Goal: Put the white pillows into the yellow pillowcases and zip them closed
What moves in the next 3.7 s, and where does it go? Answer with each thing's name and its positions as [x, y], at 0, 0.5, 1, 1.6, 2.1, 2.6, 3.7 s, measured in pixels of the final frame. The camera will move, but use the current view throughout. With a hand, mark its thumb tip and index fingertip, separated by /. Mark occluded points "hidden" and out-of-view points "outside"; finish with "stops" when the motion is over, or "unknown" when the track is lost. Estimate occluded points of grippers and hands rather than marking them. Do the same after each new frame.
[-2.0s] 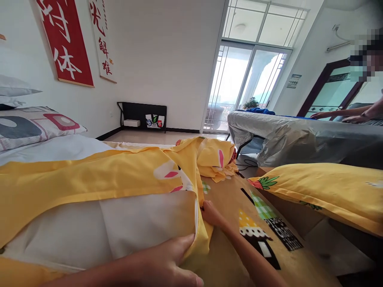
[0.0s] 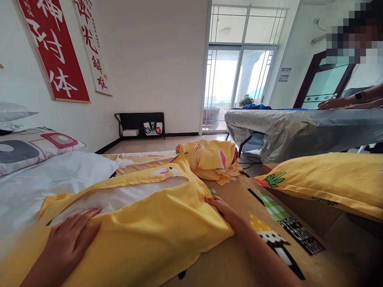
right hand: [205, 201]/[205, 199] [204, 203]/[204, 200] [208, 198]/[213, 201] [200, 189]/[199, 192] unknown

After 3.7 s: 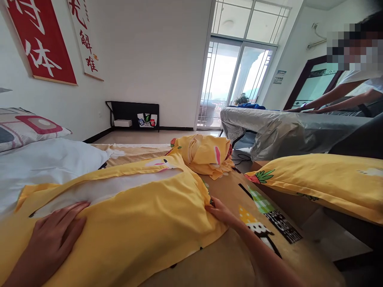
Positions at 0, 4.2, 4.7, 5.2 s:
white pillow: [111, 188] [104, 190] [106, 187] [99, 191]
right hand: [204, 206]/[202, 201] [206, 205]/[207, 203] [210, 208]/[211, 213] [188, 174]/[188, 166]

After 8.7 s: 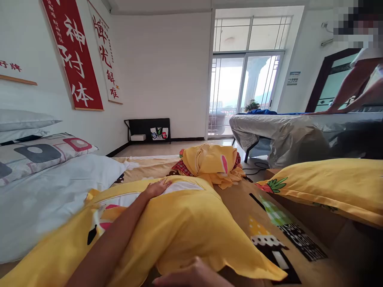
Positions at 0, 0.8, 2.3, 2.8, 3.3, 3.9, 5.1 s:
yellow pillowcase: hidden [154, 240] [143, 196] [146, 194] [153, 192] stops
white pillow: hidden [154, 201] [133, 215] [138, 211] [145, 214] [141, 213] [137, 214]

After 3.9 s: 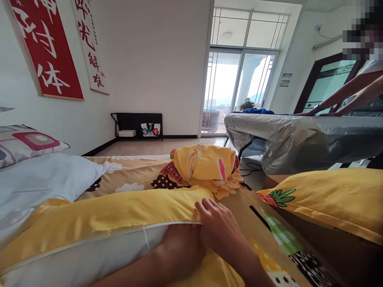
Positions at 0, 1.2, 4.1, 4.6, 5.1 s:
white pillow: [102, 257] [100, 252] [103, 256] [98, 267] [95, 277]
left hand: [203, 241]/[208, 226] [198, 210]/[199, 194] [207, 209]/[211, 193] [205, 208]/[212, 204] [211, 240]/[213, 235]
right hand: [207, 219]/[196, 215] [211, 203]/[201, 193] [215, 201]/[205, 195] [213, 203]/[202, 197] [215, 217]/[199, 206]

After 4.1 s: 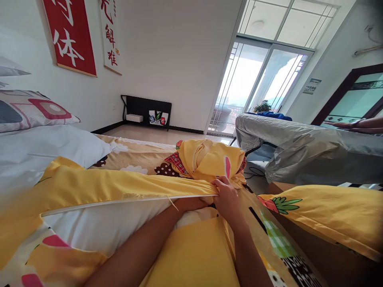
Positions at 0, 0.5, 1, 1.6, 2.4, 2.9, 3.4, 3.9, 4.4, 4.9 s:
yellow pillowcase: [129, 190] [130, 193] [132, 199] [133, 198] [137, 196] [137, 198] stops
white pillow: [108, 225] [104, 233] [103, 240] [112, 234] [114, 231] [113, 233] stops
left hand: [209, 201]/[215, 187] [209, 201]/[217, 198] [212, 230]/[214, 226] [211, 227]/[216, 228] [216, 234]/[214, 239] [215, 233]/[216, 239] [212, 233]/[213, 238] stops
right hand: [219, 196]/[209, 188] [218, 197]/[207, 190] [218, 210]/[203, 197] [222, 224]/[211, 209] [227, 174]/[223, 176] [224, 182]/[222, 184] [231, 188]/[218, 186] [230, 187]/[223, 193] [222, 186]/[215, 186] [206, 190]/[206, 196]

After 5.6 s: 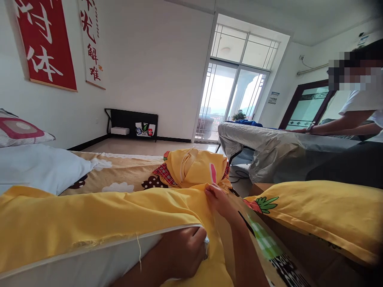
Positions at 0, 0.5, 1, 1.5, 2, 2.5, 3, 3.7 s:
white pillow: [90, 265] [90, 268] [88, 268] [89, 270] [101, 276] [99, 260] [100, 260] [90, 270]
left hand: [200, 244]/[201, 248] [202, 245]/[203, 248] [199, 243]/[200, 246] [201, 247]/[202, 251] [200, 254]/[207, 250] [196, 226]/[199, 231] [191, 229]/[196, 231] [194, 238]/[208, 230]
right hand: [205, 190]/[208, 196] [202, 202]/[209, 210] [194, 200]/[203, 208] [206, 191]/[210, 198] [216, 189]/[218, 196] [201, 215]/[206, 223] [204, 237]/[196, 228] [204, 218]/[202, 213]

